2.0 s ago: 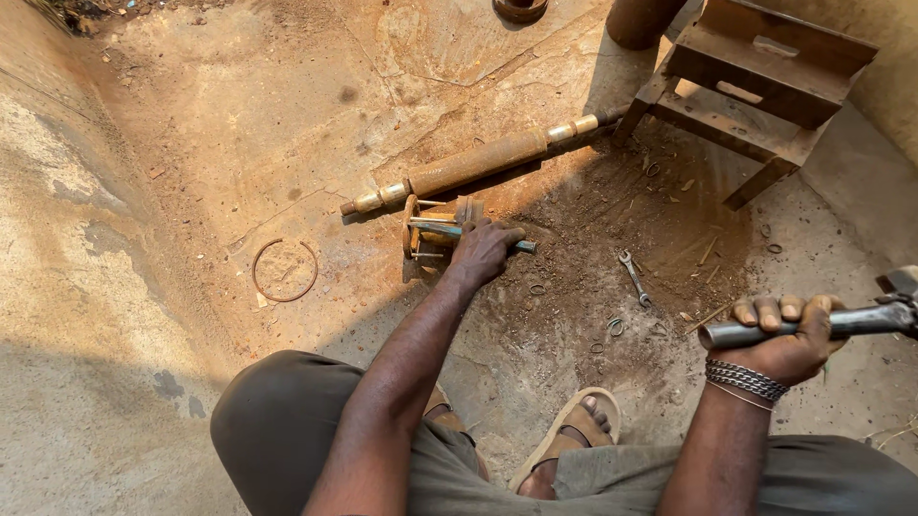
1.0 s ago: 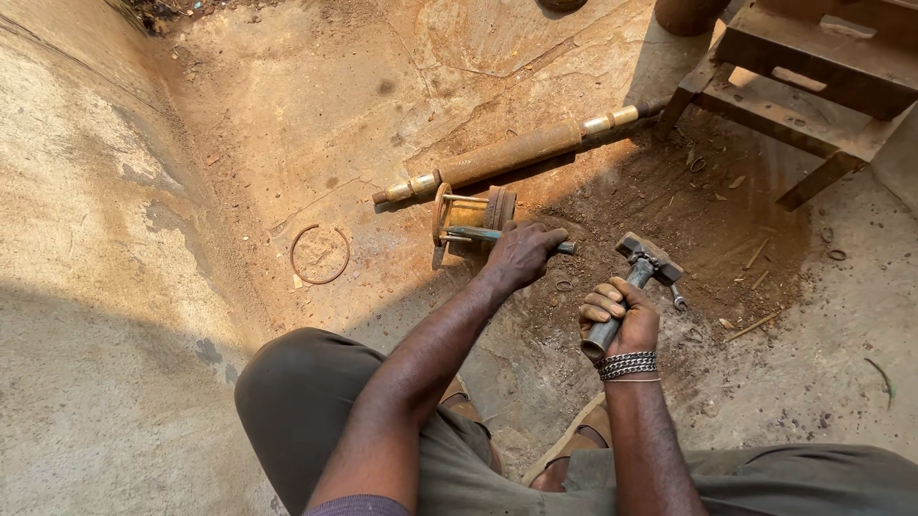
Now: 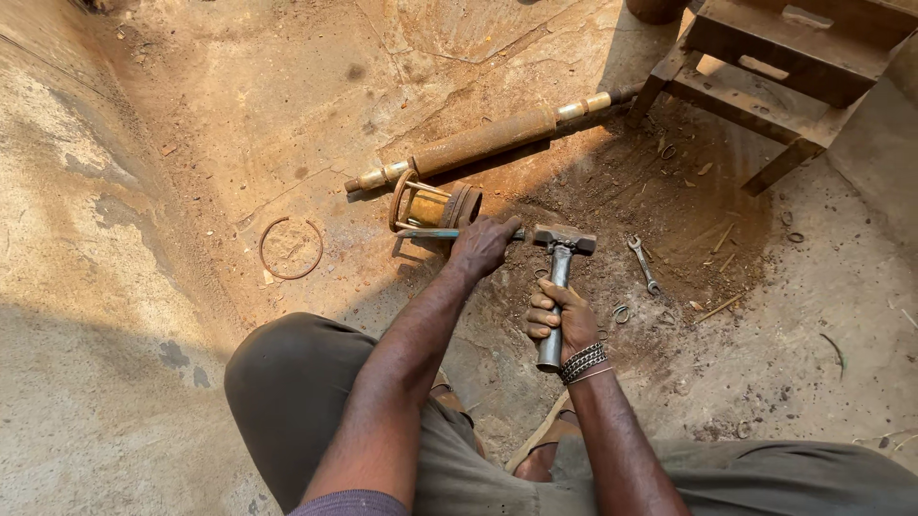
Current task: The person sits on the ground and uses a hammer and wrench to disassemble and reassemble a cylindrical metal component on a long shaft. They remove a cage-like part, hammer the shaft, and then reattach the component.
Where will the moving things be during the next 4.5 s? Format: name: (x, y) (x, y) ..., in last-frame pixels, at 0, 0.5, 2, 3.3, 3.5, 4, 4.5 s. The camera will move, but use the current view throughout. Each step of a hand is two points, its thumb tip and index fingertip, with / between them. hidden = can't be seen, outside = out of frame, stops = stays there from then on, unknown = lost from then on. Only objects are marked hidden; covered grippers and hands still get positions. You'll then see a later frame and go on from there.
steel-handled sledge hammer: (559, 275) (615, 275) (735, 320) (606, 264) (618, 265) (738, 268) (557, 232)
blue metal chisel: (459, 234) (480, 203) (471, 195) (451, 208) (450, 207) (452, 204) (432, 202)
rusty flanged cylindrical hub: (450, 209) (451, 215) (442, 208) (438, 196) (437, 195) (438, 190) (416, 222)
left hand: (507, 232)/(518, 230) (521, 204)/(537, 208) (504, 214)/(506, 214) (479, 204)/(507, 190) (484, 207)/(504, 198) (488, 207)/(508, 188) (473, 196)/(488, 182)
right hand: (545, 286)/(542, 283) (601, 278)/(604, 283) (715, 289)/(693, 290) (594, 260)/(600, 268) (610, 258)/(613, 265) (728, 256)/(724, 265) (542, 245)/(546, 242)

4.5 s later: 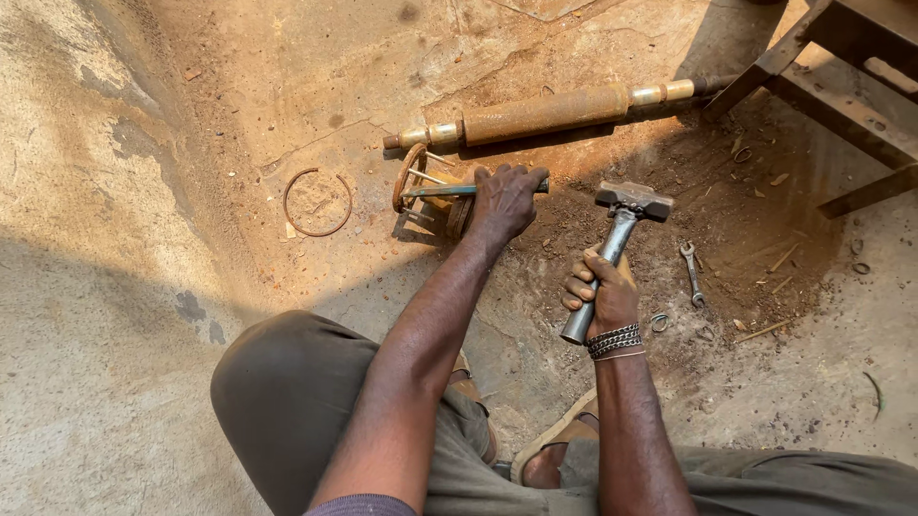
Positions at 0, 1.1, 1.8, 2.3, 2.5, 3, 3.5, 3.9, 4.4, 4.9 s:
steel-handled sledge hammer: (614, 244) (624, 290) (656, 291) (610, 235) (524, 244) (531, 243) (675, 230) (525, 231) (480, 240) (551, 243)
blue metal chisel: (473, 189) (551, 189) (490, 188) (466, 264) (467, 264) (471, 265) (454, 262) (439, 264) (434, 270) (411, 219)
rusty ring cage with rods: (419, 182) (505, 179) (517, 195) (506, 213) (499, 211) (504, 213) (479, 206) (462, 206) (440, 209) (433, 217)
rusty flanged cylindrical hub: (453, 209) (535, 200) (542, 221) (545, 215) (547, 213) (558, 216) (527, 206) (502, 205) (512, 199) (492, 197)
left hand: (520, 188)/(539, 173) (566, 210)/(539, 205) (500, 197)/(485, 201) (492, 208)/(486, 224) (477, 205)/(481, 217) (479, 203)/(471, 218) (456, 198)/(434, 211) (445, 195)/(422, 214) (415, 189)/(407, 221) (425, 211)/(407, 228)
right hand: (595, 257)/(598, 253) (596, 316)/(627, 308) (631, 294)/(634, 294) (602, 246)/(595, 226) (519, 250)/(506, 246) (528, 246)/(529, 245) (630, 231)/(625, 224) (522, 241)/(513, 247) (473, 246)/(468, 258) (525, 262)/(534, 265)

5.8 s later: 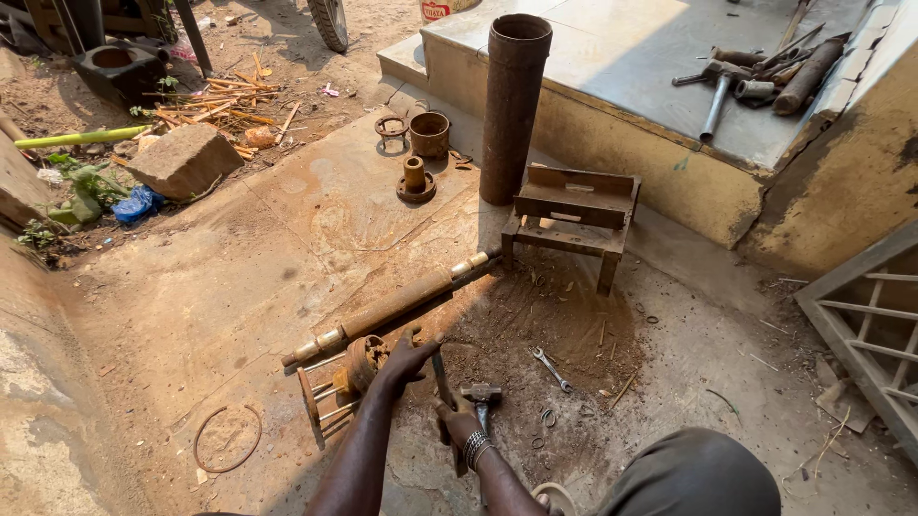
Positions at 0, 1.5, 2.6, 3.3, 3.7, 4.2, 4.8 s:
blue metal chisel: (446, 401) (488, 403) stops
rusty ring cage with rods: (324, 403) (364, 353) (373, 333) (374, 321) (385, 325) (400, 347) (393, 343)
left hand: (441, 338)/(418, 331) (315, 327)/(337, 347) (326, 336)/(358, 349) (319, 340)/(373, 323) (332, 337)/(379, 323) (359, 346)/(385, 346) (331, 325)/(389, 330)
right hand: (437, 402)/(440, 399) (473, 325)/(480, 278) (406, 368)/(423, 277) (427, 341)/(438, 267) (438, 329)/(441, 271) (475, 310)/(410, 344) (448, 305)/(422, 311)

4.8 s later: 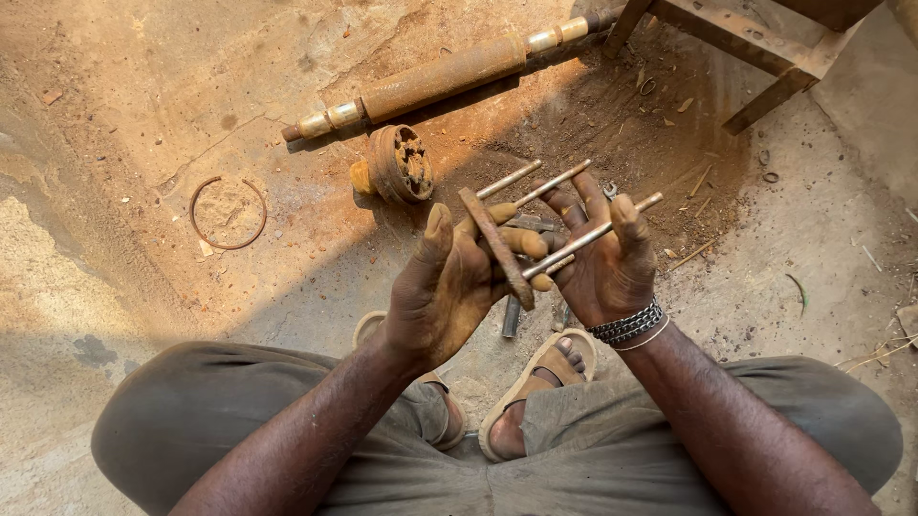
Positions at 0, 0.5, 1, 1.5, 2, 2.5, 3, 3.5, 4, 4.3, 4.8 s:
blue metal chisel: (561, 312) (561, 312) (561, 312) (561, 312) (561, 312) (561, 312) (561, 312) (561, 312) (561, 312) (561, 312) (595, 250)
rusty ring cage with rods: (516, 241) (495, 250) (518, 230) outside stops
rusty flanged cylindrical hub: (394, 165) (394, 165) (394, 165) (394, 165) (394, 165) (397, 159) (436, 158) (440, 204) (447, 209) (460, 222) (457, 241)
left hand: (423, 213)/(509, 213) (491, 235)/(442, 212) (394, 162)/(348, 115) (300, 135)/(279, 94) (345, 136)/(331, 128) (388, 177)/(374, 175) (445, 208)/(431, 167) (435, 251)/(432, 240) (449, 226)/(441, 177) (465, 238)/(439, 199) (510, 166)/(466, 113)
right hand: (633, 198)/(559, 173) (517, 255)/(522, 256) (543, 203)/(546, 209) outside (604, 332)/(589, 264) (582, 324)/(562, 262) (571, 306)/(567, 249) (582, 297)/(569, 235) (575, 271)/(574, 229) (598, 287)/(594, 256) (573, 250)/(580, 250)

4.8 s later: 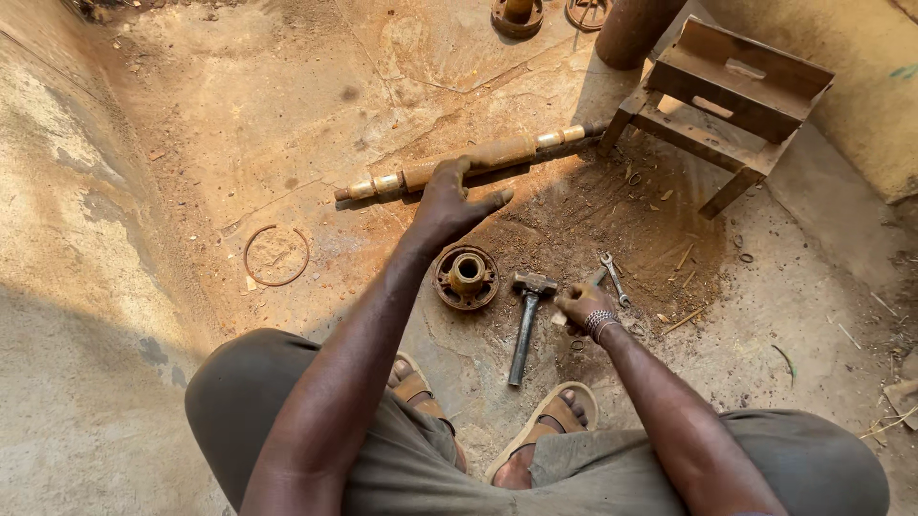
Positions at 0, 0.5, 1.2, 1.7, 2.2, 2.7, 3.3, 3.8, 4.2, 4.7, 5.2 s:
steel-handled sledge hammer: (526, 318) (526, 318) (529, 303) (551, 258) (545, 283) (571, 283) (519, 283) (509, 281) (518, 279) stops
blue metal chisel: (581, 297) (442, 183) (473, 229) (474, 240) (477, 245) (485, 243) (464, 224) (472, 227) (478, 238) (477, 230) (463, 216)
left hand: (511, 200)/(481, 167) (452, 140)/(455, 155) (480, 237)/(486, 224) (483, 242)/(486, 233) (478, 244)/(480, 243) (478, 244)/(480, 250) (469, 231)/(472, 225) (473, 232)/(474, 236) (471, 235)/(477, 240) (479, 230)/(484, 232) (470, 220)/(474, 215)
right hand: (562, 297)/(568, 299) (522, 252)/(533, 228) (515, 339)/(518, 308) (549, 287)/(564, 240) (516, 297)/(517, 286) (560, 306)/(539, 294) (517, 278)/(509, 305) (508, 278)/(504, 306) (522, 278)/(509, 300) (513, 277)/(515, 306) (514, 276)/(511, 305)

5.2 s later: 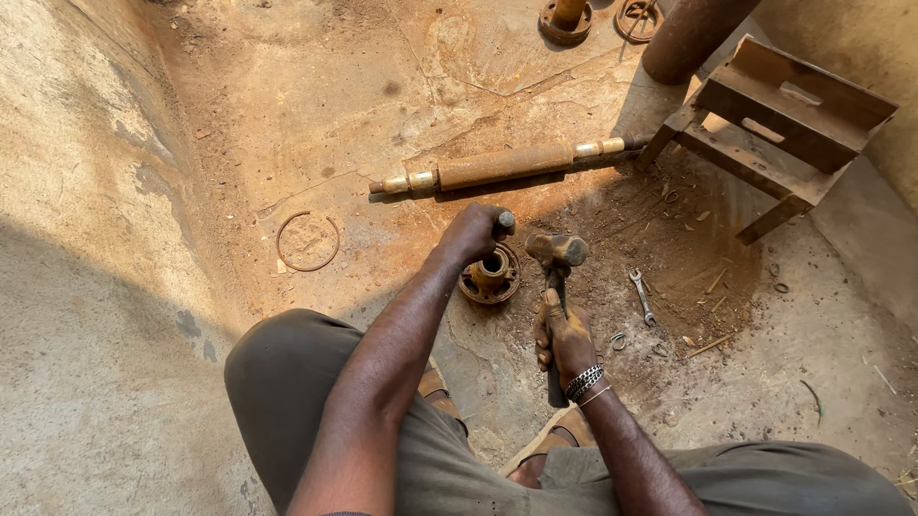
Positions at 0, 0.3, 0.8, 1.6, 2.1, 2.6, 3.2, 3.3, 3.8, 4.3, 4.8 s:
steel-handled sledge hammer: (555, 294) (555, 293) (597, 283) (560, 283) (550, 280) (654, 354) (562, 282) (558, 296) (560, 305) (566, 319) (571, 333)
blue metal chisel: (502, 226) (507, 231) (513, 247) (493, 216) (501, 236) (508, 251) (492, 189) (475, 165) (481, 193) (540, 249) (590, 307)
left hand: (507, 232)/(511, 227) (509, 236)/(513, 235) (505, 243)/(510, 250) (499, 216)/(504, 212) (494, 240)/(509, 234) (503, 247)/(513, 250) (507, 198)/(506, 193) (490, 153)/(486, 151) (497, 160)/(481, 157) (542, 220)/(533, 217) (483, 287)/(497, 247)
right hand: (550, 291)/(544, 320) (551, 289)/(542, 319) (596, 315)/(571, 308) (563, 279)/(547, 310) (553, 277)/(540, 307) (613, 371)/(586, 333) (549, 291)/(550, 305) (542, 311)/(549, 311) (573, 341)/(579, 314) (525, 292)/(528, 289) (596, 333)/(616, 312)

